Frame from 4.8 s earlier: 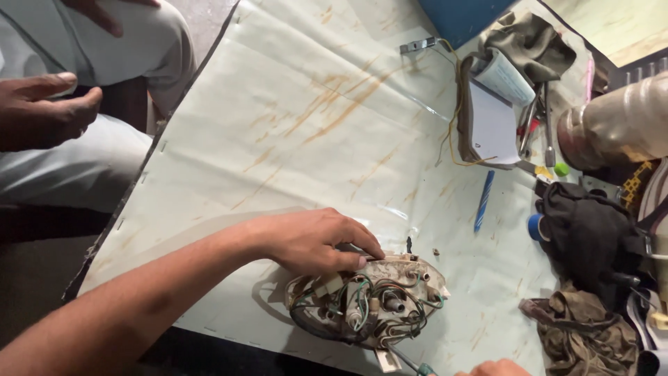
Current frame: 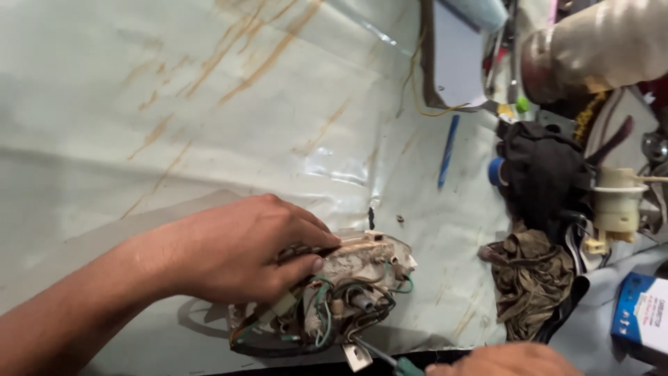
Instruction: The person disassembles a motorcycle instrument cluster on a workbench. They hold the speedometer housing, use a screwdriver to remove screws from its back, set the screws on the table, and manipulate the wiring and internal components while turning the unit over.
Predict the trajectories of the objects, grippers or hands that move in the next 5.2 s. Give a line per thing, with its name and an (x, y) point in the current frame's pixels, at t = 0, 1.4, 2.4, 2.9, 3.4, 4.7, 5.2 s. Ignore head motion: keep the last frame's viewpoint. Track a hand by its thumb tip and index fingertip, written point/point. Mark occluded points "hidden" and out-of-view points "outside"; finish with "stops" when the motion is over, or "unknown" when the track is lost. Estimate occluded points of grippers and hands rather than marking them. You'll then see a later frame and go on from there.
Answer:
motorcycle instrument cluster with wiring: (326, 296) (326, 313) (331, 309) (337, 312) (338, 311) (334, 311) (334, 317)
green-handled screwdriver: (405, 367) (403, 368) (388, 362) (381, 359) (392, 362) (395, 371) (379, 364)
left hand: (309, 264)/(332, 249) (314, 279)/(341, 257) (320, 277)/(344, 252) (321, 280)/(346, 253) (328, 281)/(347, 252) (323, 280)/(344, 250) (323, 282)/(339, 255)
right hand: outside/(449, 373) (433, 365)/(442, 368) unknown

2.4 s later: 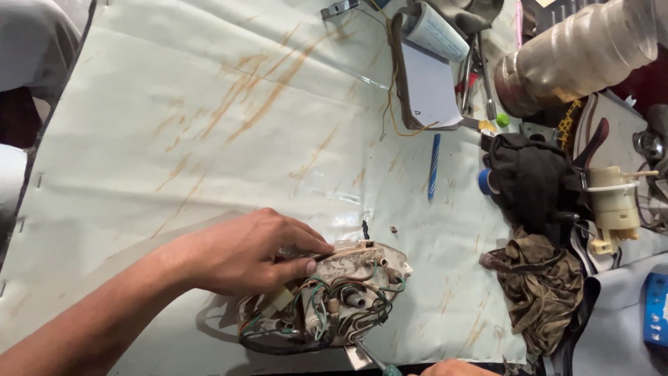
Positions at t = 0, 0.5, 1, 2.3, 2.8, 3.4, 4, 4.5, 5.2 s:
green-handled screwdriver: (401, 364) (396, 363) (402, 358) (399, 360) (388, 360) (394, 358) stops
left hand: (312, 269)/(333, 249) (313, 271)/(335, 250) (319, 271)/(336, 249) (314, 271)/(333, 247) (314, 273)/(330, 253) (316, 273)/(331, 252) (309, 276)/(326, 255) (305, 282)/(324, 256) (307, 284)/(329, 255)

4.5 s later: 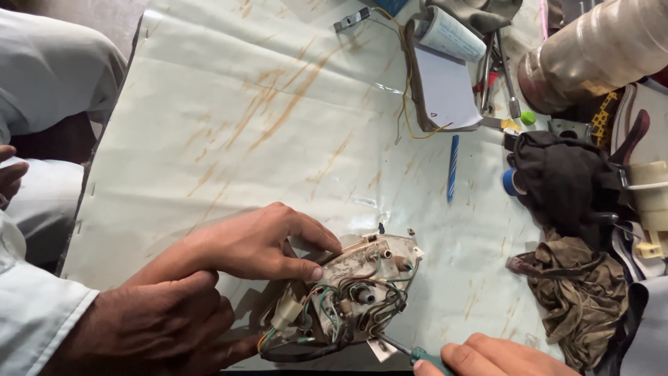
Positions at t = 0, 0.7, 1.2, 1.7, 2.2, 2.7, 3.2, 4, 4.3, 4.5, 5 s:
green-handled screwdriver: (420, 357) (418, 361) (417, 362) (419, 355) (438, 358) (426, 355) outside (377, 351) (497, 305) (486, 261) (477, 250)
right hand: (430, 370)/(446, 348) (461, 368)/(453, 356) (459, 355)/(462, 353) (439, 365)/(435, 339) (452, 371)/(434, 333) outside/(438, 343) (398, 344)/(443, 370) (373, 338)/(390, 336) (432, 288)/(463, 307) (438, 254)/(461, 272) (443, 251)/(458, 266)

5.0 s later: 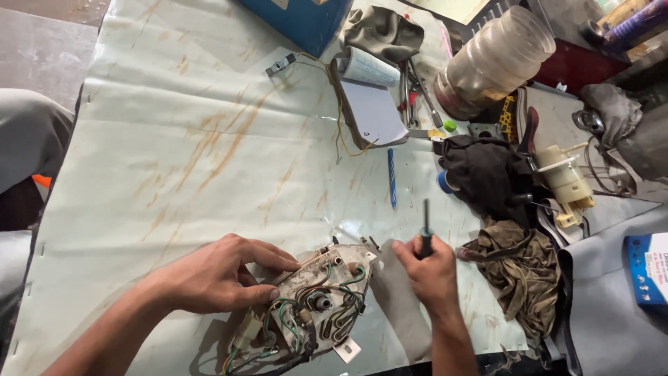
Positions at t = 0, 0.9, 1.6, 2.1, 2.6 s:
motorcycle instrument cluster with wiring: (302, 307) (300, 327) (292, 335) (291, 331) (291, 324)
green-handled screwdriver: (426, 238) (419, 257) (398, 278) (454, 323) (421, 348)
dark metal screw: (375, 244) (375, 244) (377, 266) (365, 259) (365, 259)
left hand: (271, 292)/(302, 265) (257, 323)/(291, 288) (254, 317)/(286, 285) (254, 315)/(285, 280) (254, 310)/(284, 276)
right hand: (398, 245)/(413, 256) (398, 252)/(397, 249) (381, 276)/(386, 262) (485, 312)/(446, 312) (465, 340)/(437, 353)

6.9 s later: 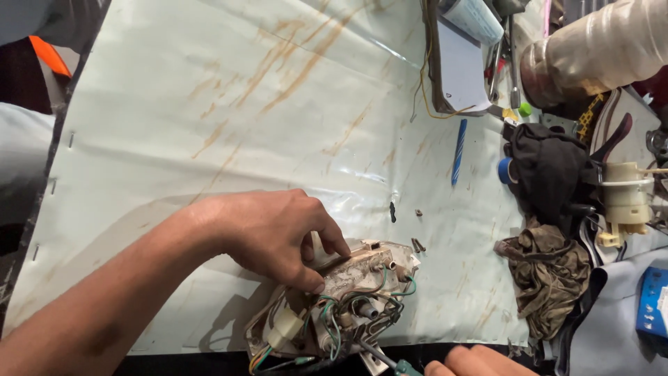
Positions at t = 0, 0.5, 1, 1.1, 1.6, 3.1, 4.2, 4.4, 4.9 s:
motorcycle instrument cluster with wiring: (334, 305) (333, 305) (336, 306) (336, 306) (339, 307) (340, 317) (341, 320) (343, 319) (347, 322)
green-handled screwdriver: hidden hidden (409, 358) (409, 355) (410, 359) (415, 368) outside outside outside

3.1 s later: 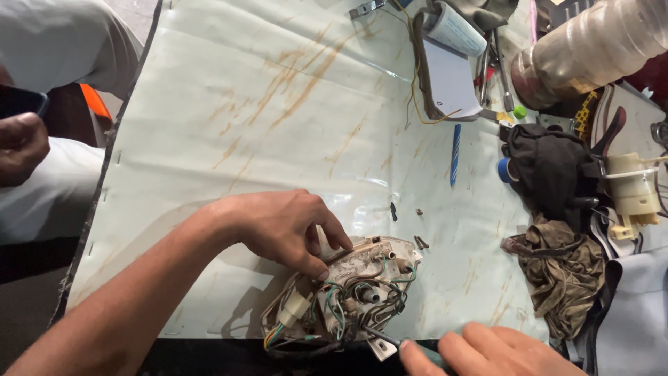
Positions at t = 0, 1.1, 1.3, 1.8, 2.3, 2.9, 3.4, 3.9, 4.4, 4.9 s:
green-handled screwdriver: (424, 353) (422, 358) (404, 349) (412, 363) hidden hidden (468, 325) (451, 351) (429, 284) (443, 300)
dark metal screw: hidden hidden hidden hidden hidden hidden (419, 322) (417, 317) (406, 269) hidden
right hand: (447, 373)/(414, 341) outside/(393, 349) outside/(388, 351) outside/(388, 364) outside/(474, 369) (360, 342)/(362, 332) (430, 322)/(430, 313) (429, 310)/(417, 311) (413, 280)/(413, 269) (416, 290)/(418, 277)

